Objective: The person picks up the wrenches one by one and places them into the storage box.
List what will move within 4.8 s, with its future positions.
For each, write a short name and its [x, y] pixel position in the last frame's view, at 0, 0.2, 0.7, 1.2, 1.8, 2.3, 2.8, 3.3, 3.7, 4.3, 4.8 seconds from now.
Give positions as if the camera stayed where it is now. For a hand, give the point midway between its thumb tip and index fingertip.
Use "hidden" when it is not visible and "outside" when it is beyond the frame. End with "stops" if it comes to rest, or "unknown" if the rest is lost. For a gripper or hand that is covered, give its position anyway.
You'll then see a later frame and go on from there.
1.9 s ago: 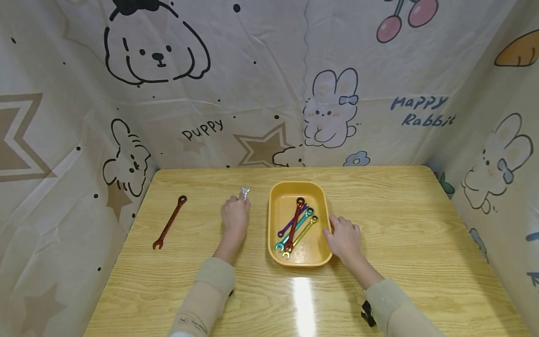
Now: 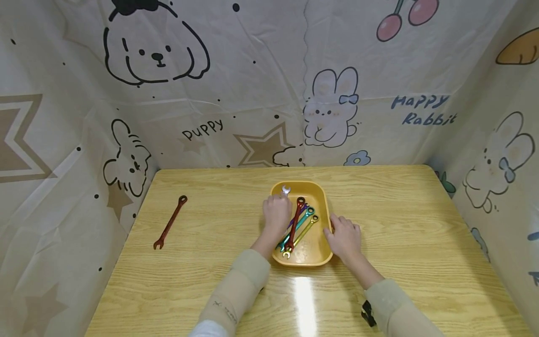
silver wrench: [284, 212] [286, 213] [290, 216] stops
left hand: [285, 196] [287, 197] [290, 203] [292, 209] [290, 211] [291, 212] [291, 212] [290, 210] [291, 209] [295, 205] [289, 204]

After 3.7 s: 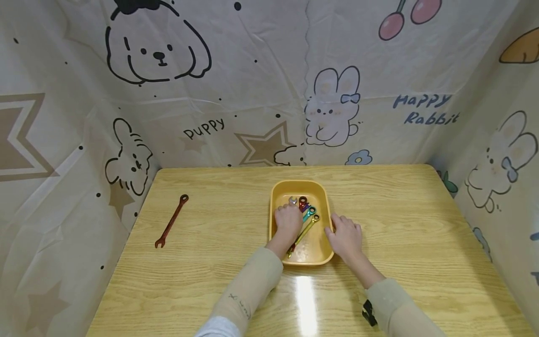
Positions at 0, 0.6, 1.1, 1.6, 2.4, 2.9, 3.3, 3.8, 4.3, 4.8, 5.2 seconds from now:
left hand: [292, 208] [296, 205] [290, 204] [278, 204] [249, 202] [234, 200] [222, 201] [208, 202] [196, 203] [188, 205] [184, 208]

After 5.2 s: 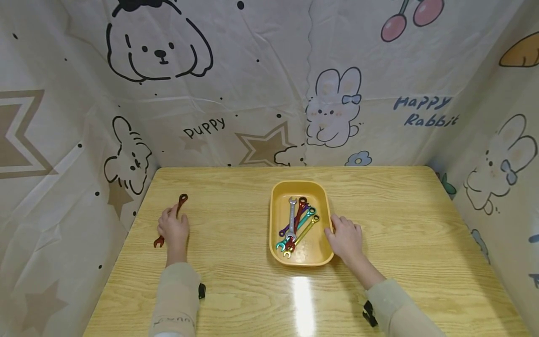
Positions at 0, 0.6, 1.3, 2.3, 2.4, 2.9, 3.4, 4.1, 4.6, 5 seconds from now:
dark red wrench: [171, 220] [171, 220] [172, 221] [175, 221] [175, 221] [176, 222] [176, 223] [179, 225] [184, 226] [188, 226]

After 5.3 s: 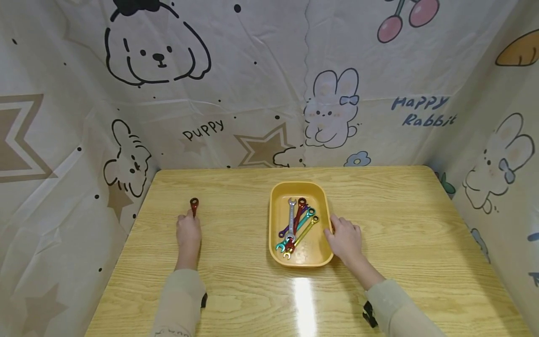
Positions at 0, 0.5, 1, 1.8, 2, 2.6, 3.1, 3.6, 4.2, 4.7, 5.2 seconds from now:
dark red wrench: [192, 227] [199, 224] [207, 221] [220, 217] [223, 217] [233, 214] [244, 215] [257, 215] [268, 215] [277, 215] [282, 216]
left hand: [197, 212] [204, 210] [211, 208] [223, 203] [226, 203] [236, 200] [248, 200] [260, 200] [272, 200] [280, 200] [284, 202]

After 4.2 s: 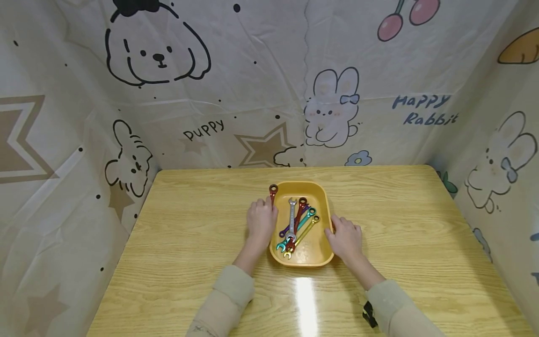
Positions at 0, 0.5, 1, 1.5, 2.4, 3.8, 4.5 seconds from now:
dark red wrench: [269, 214] [277, 215] [282, 216] [285, 218] [286, 223] stops
left hand: [272, 200] [280, 200] [284, 201] [285, 202] [287, 213] stops

